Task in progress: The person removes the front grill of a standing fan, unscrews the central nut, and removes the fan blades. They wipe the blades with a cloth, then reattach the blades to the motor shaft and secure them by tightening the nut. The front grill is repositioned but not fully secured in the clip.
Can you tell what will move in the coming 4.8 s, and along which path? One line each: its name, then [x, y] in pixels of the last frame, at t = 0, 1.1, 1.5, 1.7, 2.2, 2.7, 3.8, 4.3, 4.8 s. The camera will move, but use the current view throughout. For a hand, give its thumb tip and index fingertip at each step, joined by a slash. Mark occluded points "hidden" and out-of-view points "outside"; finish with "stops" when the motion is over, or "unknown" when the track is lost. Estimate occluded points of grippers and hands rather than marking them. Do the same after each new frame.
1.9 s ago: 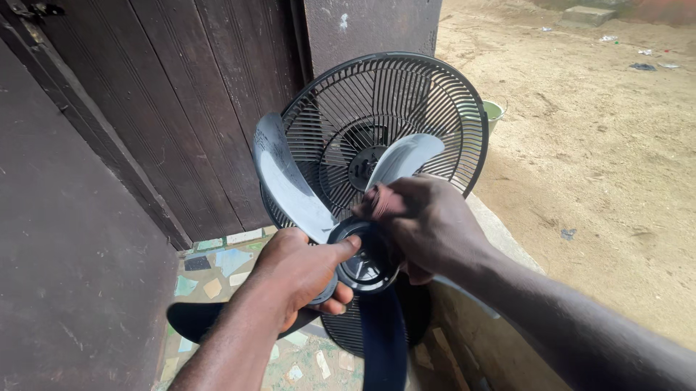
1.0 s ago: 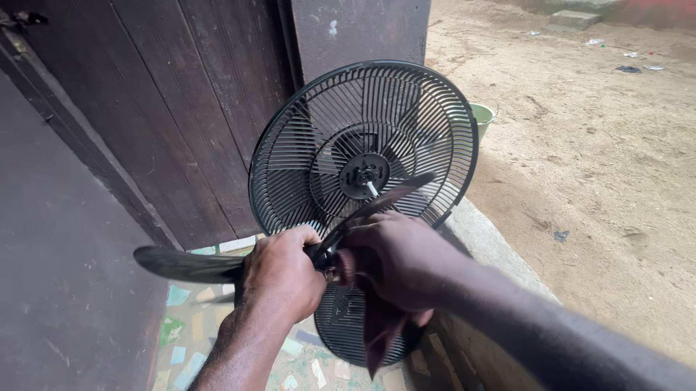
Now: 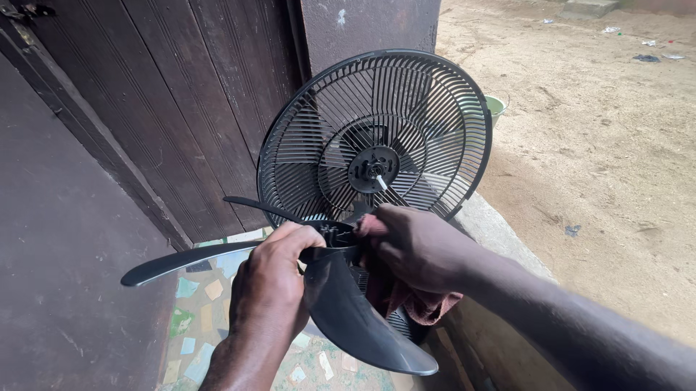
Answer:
black five-blade fan propeller: [332, 243] [361, 310] [364, 319] [381, 316] [370, 328] [360, 286] [362, 283] [348, 260] [349, 255]
maroon cloth: [405, 291] [350, 237] [342, 258] [362, 218] [345, 255] [413, 264] [423, 268] [397, 238] [448, 216]
round black blade nut: hidden hidden [310, 339] [324, 332] hidden hidden [296, 351] hidden hidden
left hand: [332, 260]/[321, 250] [341, 288]/[335, 301] [369, 295]/[351, 312] [381, 300]/[354, 318] [364, 309]/[344, 324] [362, 298]/[347, 276] [348, 280]/[340, 334] [353, 286]/[339, 282] [359, 283]/[338, 281]
right hand: [380, 247]/[376, 232] [337, 243]/[351, 223] [345, 270]/[341, 268] [343, 163]/[337, 176] [326, 260]/[328, 249] [362, 249]/[359, 247] [405, 229]/[390, 228] [400, 236]/[390, 224] [462, 194]/[454, 170]

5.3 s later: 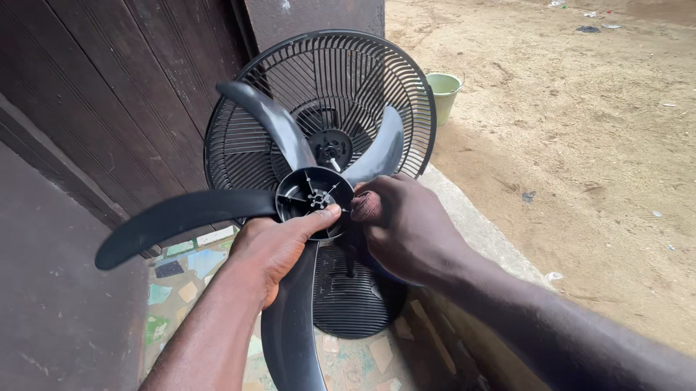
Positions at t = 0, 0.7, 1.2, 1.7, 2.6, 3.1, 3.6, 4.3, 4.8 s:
black five-blade fan propeller: [315, 203] [303, 190] [304, 193] [337, 212] [581, 256] [645, 304] outside outside outside
maroon cloth: [365, 212] [433, 229] [423, 271] [474, 312] outside outside outside outside outside
left hand: [342, 212]/[312, 228] [324, 197]/[290, 212] [325, 188]/[321, 207] [357, 218]/[343, 243] [619, 278]/[548, 289] [688, 350]/[606, 340] outside outside outside
right hand: [364, 213]/[364, 197] [416, 230]/[422, 214] [414, 273]/[412, 252] [483, 282]/[471, 269] outside outside outside outside outside

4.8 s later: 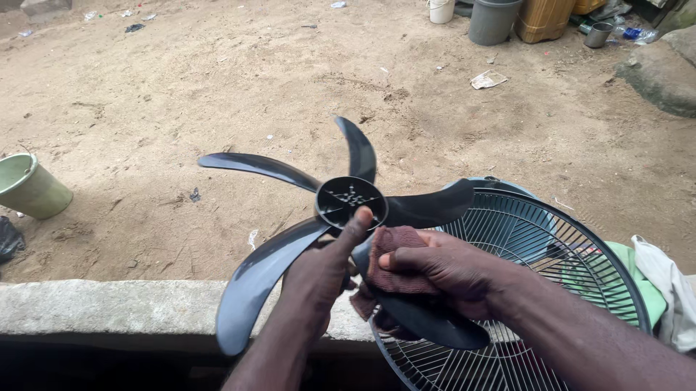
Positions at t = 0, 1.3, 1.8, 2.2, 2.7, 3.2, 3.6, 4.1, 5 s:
black five-blade fan propeller: [350, 204] [250, 227] [238, 233] [165, 229] [249, 233] [285, 255] [219, 272] outside outside
maroon cloth: [397, 263] [277, 268] [277, 271] [437, 316] [391, 297] [443, 313] [443, 313] hidden hidden
left hand: [364, 216]/[355, 259] [251, 220]/[262, 267] [235, 222]/[249, 270] [156, 217]/[190, 263] [247, 227]/[250, 269] [283, 251]/[297, 293] [226, 297]/[237, 312] outside outside
right hand: [383, 258]/[375, 257] [282, 291]/[294, 249] [305, 302]/[297, 260] [397, 294]/[403, 281] [417, 230]/[403, 246] [465, 243]/[463, 260] [350, 237]/[361, 248] [43, 291]/[84, 309] outside

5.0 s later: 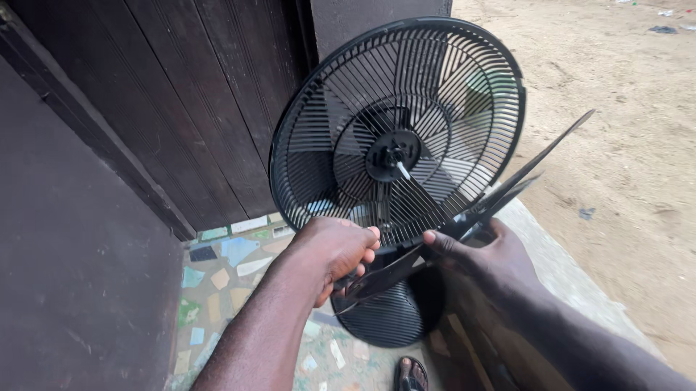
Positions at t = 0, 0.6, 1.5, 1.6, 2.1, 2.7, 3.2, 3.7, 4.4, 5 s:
black five-blade fan propeller: [457, 234] [435, 214] [412, 204] [417, 202] [422, 192] [418, 193] [422, 189] [415, 179] [411, 170] [411, 177]
left hand: [372, 236]/[367, 260] [403, 188]/[398, 205] [418, 205]/[419, 218] [417, 207]/[419, 219] [409, 204]/[410, 212] [409, 203]/[413, 187] [396, 210]/[424, 203] [401, 207]/[402, 191] [379, 200]/[386, 194] [403, 194]/[398, 192]
right hand: [432, 237]/[450, 234] [407, 234]/[425, 226] [397, 222]/[431, 218] [399, 222]/[437, 219] [393, 211]/[445, 205] [393, 218]/[458, 201] [400, 211]/[453, 197] [398, 201]/[448, 185] [400, 200]/[451, 186] [422, 201]/[432, 208]

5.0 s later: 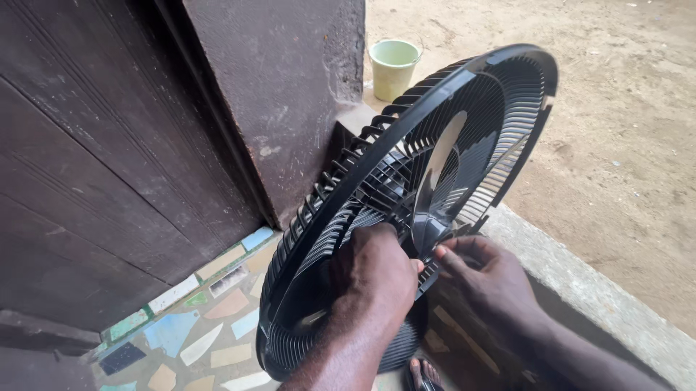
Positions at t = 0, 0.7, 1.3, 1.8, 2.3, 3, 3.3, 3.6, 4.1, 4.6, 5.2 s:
black five-blade fan propeller: [428, 232] [406, 238] [404, 234] [405, 219] [422, 203] [421, 201] [425, 206] [419, 202] [419, 202] [419, 202] [422, 210]
round black blade nut: hidden hidden hidden hidden [403, 270] [459, 241] [450, 233] [442, 239] [430, 237] [436, 239] [440, 242]
left hand: [420, 254]/[408, 248] [404, 275]/[380, 265] [408, 256]/[383, 249] [392, 262]/[363, 242] [371, 197]/[408, 229] [413, 226]/[395, 228] [402, 235]/[378, 225] [431, 234]/[420, 257] [418, 248]/[426, 245] [430, 250]/[435, 247] [425, 245]/[406, 221]
right hand: [434, 246]/[440, 244] [424, 254]/[419, 262] [421, 247]/[415, 266] [421, 237]/[412, 257] [436, 228]/[433, 243] [465, 240]/[457, 230] [455, 240]/[457, 232] [442, 255]/[464, 225] [429, 246]/[446, 236] [434, 245]/[450, 245] [451, 237]/[446, 241]

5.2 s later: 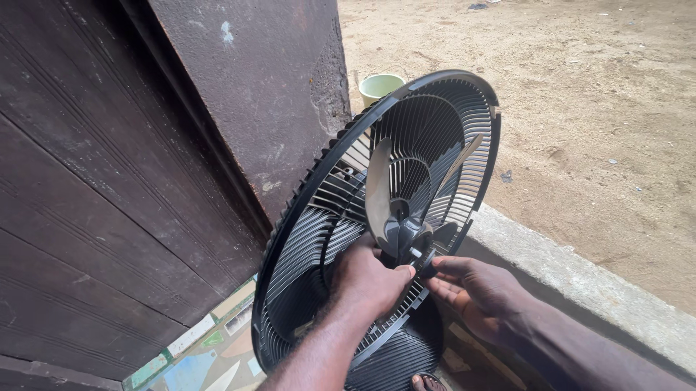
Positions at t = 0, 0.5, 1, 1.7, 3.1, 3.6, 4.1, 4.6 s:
left hand: [412, 271]/[393, 249] [405, 269]/[384, 261] [401, 275]/[392, 269] [403, 268]/[395, 264] [397, 273]/[389, 262] [396, 268]/[387, 263] [399, 267]/[387, 262] [403, 268]/[392, 263]
right hand: [437, 259]/[433, 264] [434, 261]/[423, 262] [432, 266]/[423, 265] [427, 261]/[420, 265] [419, 262]/[422, 260] [433, 263]/[432, 255] [430, 255]/[428, 254] [426, 254]/[425, 259]

